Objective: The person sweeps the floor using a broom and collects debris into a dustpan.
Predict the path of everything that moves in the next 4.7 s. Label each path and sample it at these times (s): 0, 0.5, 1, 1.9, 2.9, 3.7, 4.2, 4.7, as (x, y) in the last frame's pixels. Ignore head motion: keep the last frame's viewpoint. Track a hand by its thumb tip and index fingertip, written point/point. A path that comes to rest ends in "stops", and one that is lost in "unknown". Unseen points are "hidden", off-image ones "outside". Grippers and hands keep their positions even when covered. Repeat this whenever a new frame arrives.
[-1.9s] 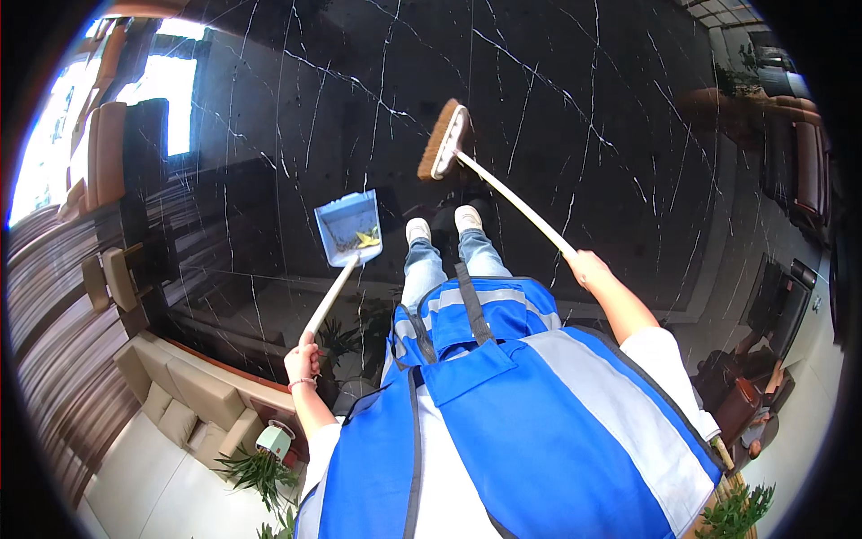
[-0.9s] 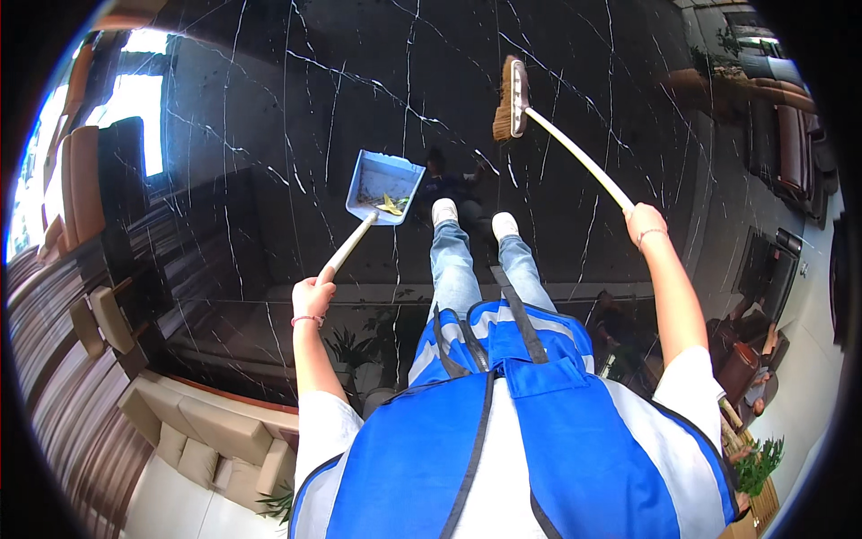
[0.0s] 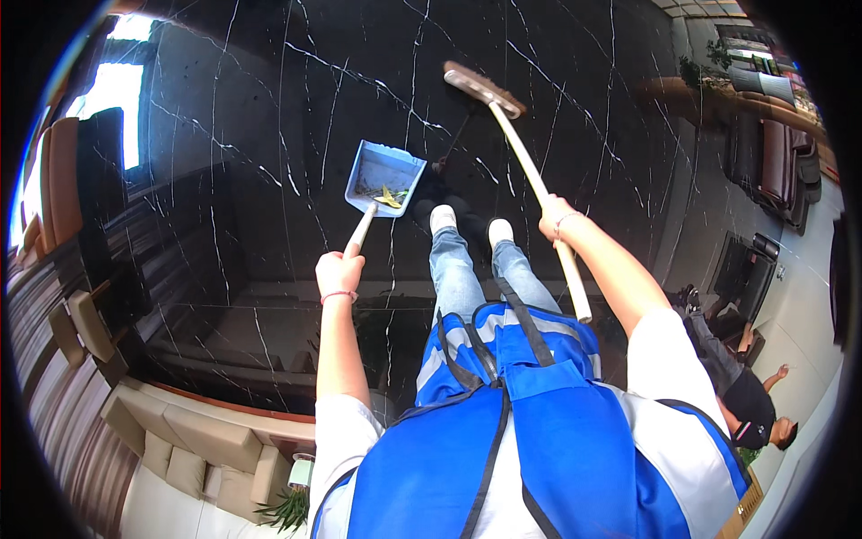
broom with brown bristles and cream handle: (528, 167) (498, 229) (514, 119) (502, 199) (547, 187) (531, 93) (401, 21) outside
blue long-handled dustpan: (380, 194) (379, 208) (383, 211) (380, 243) (384, 230) (271, 230) (172, 137) (139, 55)
left hand: (357, 257)/(352, 267) (364, 249)/(359, 261) (375, 280)/(371, 289) (372, 294)/(370, 304) (386, 315)/(386, 320) (310, 292)/(315, 296) (180, 184)/(186, 186) (132, 112)/(137, 108)
right hand: (550, 229)/(551, 224) (559, 276)/(561, 274) (544, 170)/(545, 168) (551, 238)/(555, 237) (605, 240)/(609, 238) (601, 96)/(609, 99) (522, 33)/(533, 37) outside

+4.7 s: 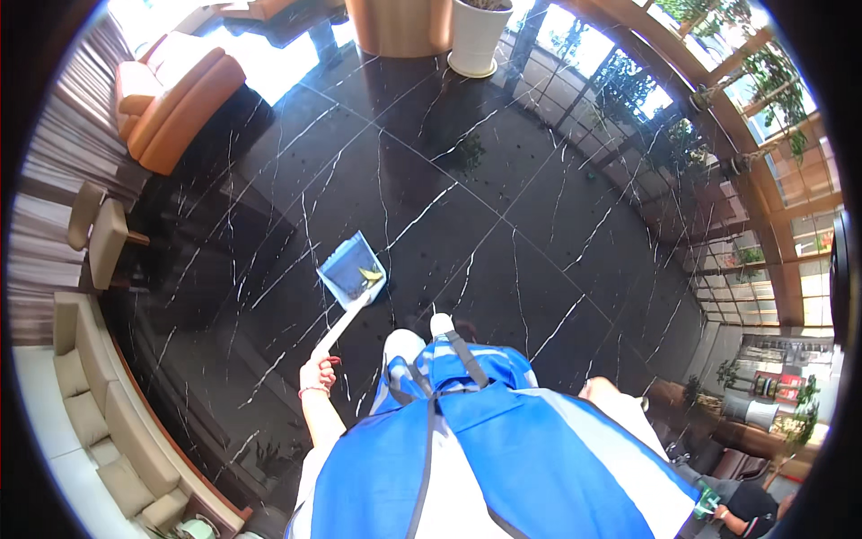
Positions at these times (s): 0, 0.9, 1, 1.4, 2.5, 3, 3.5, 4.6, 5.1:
broom with brown bristles and cream handle: (504, 350) (472, 145) (461, 134) (430, 73) (361, 27) (410, 54) (441, 61) (457, 91) (454, 69)
blue long-handled dustpan: (357, 283) (298, 163) (302, 145) (325, 93) (294, 66) (307, 47) (344, 35) (371, 36) (377, 37)
left hand: (324, 353)/(331, 358) (274, 197)/(276, 200) (275, 179)/(279, 182) (285, 131)/(291, 131) (256, 80)/(256, 83) (267, 56)/(266, 58) (297, 34)/(295, 34) (319, 19)/(318, 20) (328, 32)/(324, 33)
right hand: (579, 404)/(583, 406) (502, 183)/(506, 189) (493, 173)/(498, 180) (471, 94)/(479, 95) (381, 31)/(385, 35) (437, 57)/(447, 64) (448, 71)/(451, 74) (459, 106)/(464, 120) (447, 81)/(444, 86)

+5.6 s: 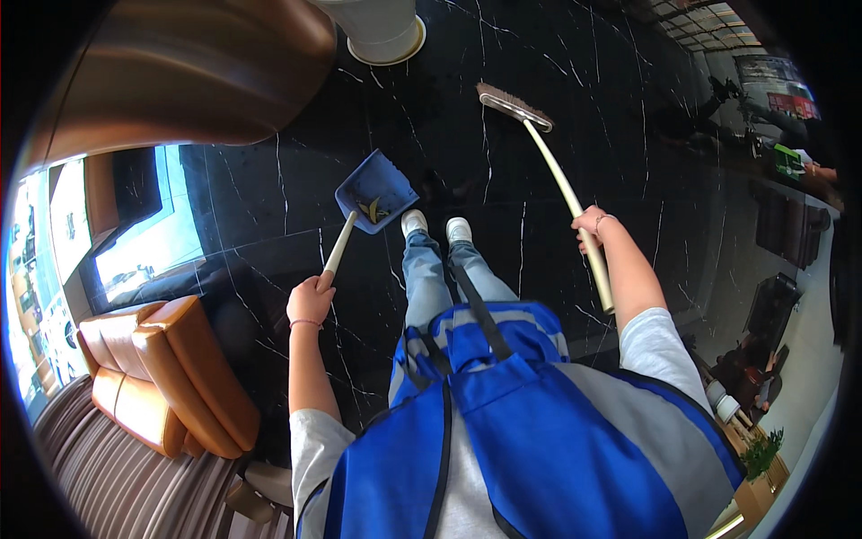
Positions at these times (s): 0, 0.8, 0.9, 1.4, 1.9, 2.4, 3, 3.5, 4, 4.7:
broom with brown bristles and cream handle: (562, 181) (454, 259) (451, 267) (480, 219) (458, 262) (558, 274) (602, 333) (622, 315) (690, 209) (703, 138)
blue long-handled dustpan: (369, 202) (349, 209) (347, 212) (346, 218) (347, 215) (380, 226) (491, 189) (587, 165) (584, 74) (610, 36)
left hand: (333, 289)/(324, 286) (317, 251)/(312, 258) (315, 253)/(311, 261) (324, 268)/(316, 272) (316, 258)/(310, 268) (377, 203)/(377, 213) (594, 190)/(588, 193) (604, 170)/(598, 172) (536, 95)/(535, 102) (600, 63)/(603, 66)
right hand: (576, 224)/(580, 225) (490, 306)/(484, 285) (497, 319)/(490, 292) (501, 279)/(506, 252) (503, 319)/(494, 301) (546, 328)/(547, 319) (584, 355)/(584, 357) (622, 323)/(621, 326) (698, 204)/(698, 200) (723, 196)/(719, 196)

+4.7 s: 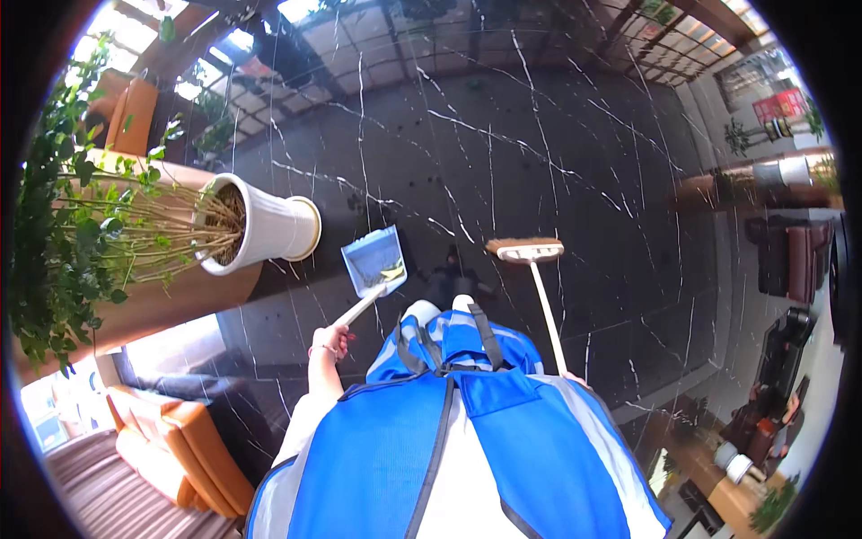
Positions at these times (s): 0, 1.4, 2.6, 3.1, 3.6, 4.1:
broom with brown bristles and cream handle: (547, 313) (450, 18) (217, 78) (207, 99) (252, 84) (245, 62)
blue long-handled dustpan: (376, 275) (299, 97) (261, 106) (255, 112) (262, 102) (260, 101)
left hand: (347, 329)/(346, 334) (310, 125)/(312, 124) (286, 86)/(289, 81) (282, 69)/(286, 65) (285, 64)/(290, 60) (288, 71)/(295, 67)
right hand: (560, 383)/(559, 380) (461, 11)/(466, 7) (235, 65)/(240, 62) (222, 84)/(229, 78) (278, 49)/(279, 46) (265, 29)/(270, 23)

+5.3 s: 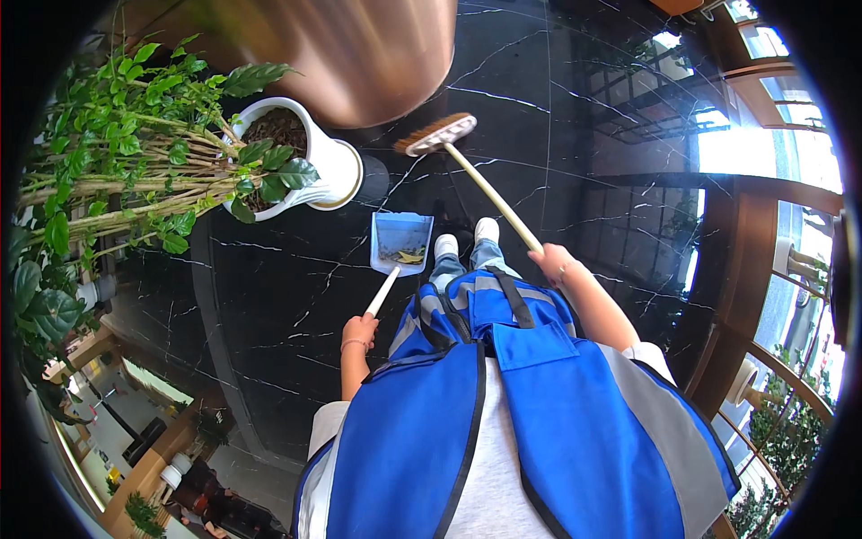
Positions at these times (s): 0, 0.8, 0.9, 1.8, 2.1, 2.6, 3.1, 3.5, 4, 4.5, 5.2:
broom with brown bristles and cream handle: (493, 197) (510, 212) (507, 208) (505, 171) (573, 207) (582, 210) (575, 235) (589, 264) (627, 268) (625, 245) (537, 244)
blue long-handled dustpan: (400, 256) (399, 257) (398, 259) (414, 265) (429, 259) (456, 240) (466, 240) (456, 239) (487, 197) (507, 173) (480, 174)
left hand: (374, 320)/(372, 330) (377, 312)/(376, 321) (378, 315)/(377, 322) (395, 344)/(392, 352) (398, 344)/(397, 351) (406, 328)/(404, 335) (399, 316)/(395, 320) (399, 293)/(394, 295) (433, 246)/(426, 239) (460, 208)/(455, 201) (463, 201)/(454, 202)
right hand: (530, 256)/(545, 267) (559, 257)/(572, 263) (557, 252)/(569, 258) (543, 186)/(552, 187) (622, 245)/(630, 248) (615, 257)/(621, 273) (597, 294)/(599, 303) (604, 325)/(603, 340) (630, 319)/(634, 323) (628, 275)/(631, 277) (561, 295)/(557, 283)

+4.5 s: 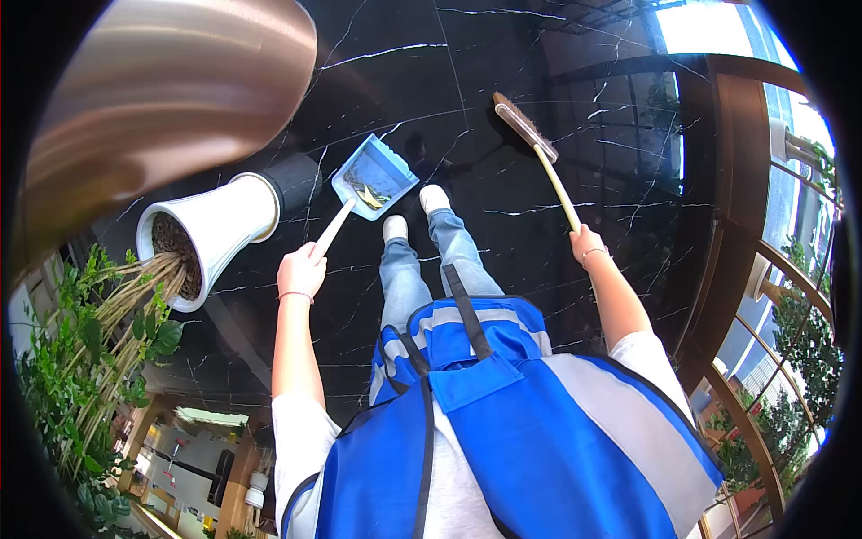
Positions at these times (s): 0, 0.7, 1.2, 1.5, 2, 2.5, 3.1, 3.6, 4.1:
broom with brown bristles and cream handle: (563, 197) (428, 253) (486, 221) (435, 266) (481, 241) (406, 276) (448, 274) (586, 333) (579, 388)
blue long-handled dustpan: (366, 187) (334, 206) (331, 215) (327, 215) (323, 230) (314, 235) (335, 247) (388, 267) (551, 195)
left hand: (325, 258)/(319, 250) (326, 246)/(321, 247) (302, 276)/(299, 267) (305, 269)/(301, 262) (286, 294)/(281, 288) (284, 286)/(278, 289) (295, 318)/(295, 321) (323, 310)/(324, 315) (469, 224)/(463, 238)
right hand: (573, 235)/(579, 233) (467, 308)/(465, 290) (493, 263)/(497, 254) (462, 303)/(465, 287) (495, 285)/(501, 275) (422, 302)/(424, 292) (471, 331)/(471, 323) (576, 366)/(573, 376) (561, 399)/(557, 406)

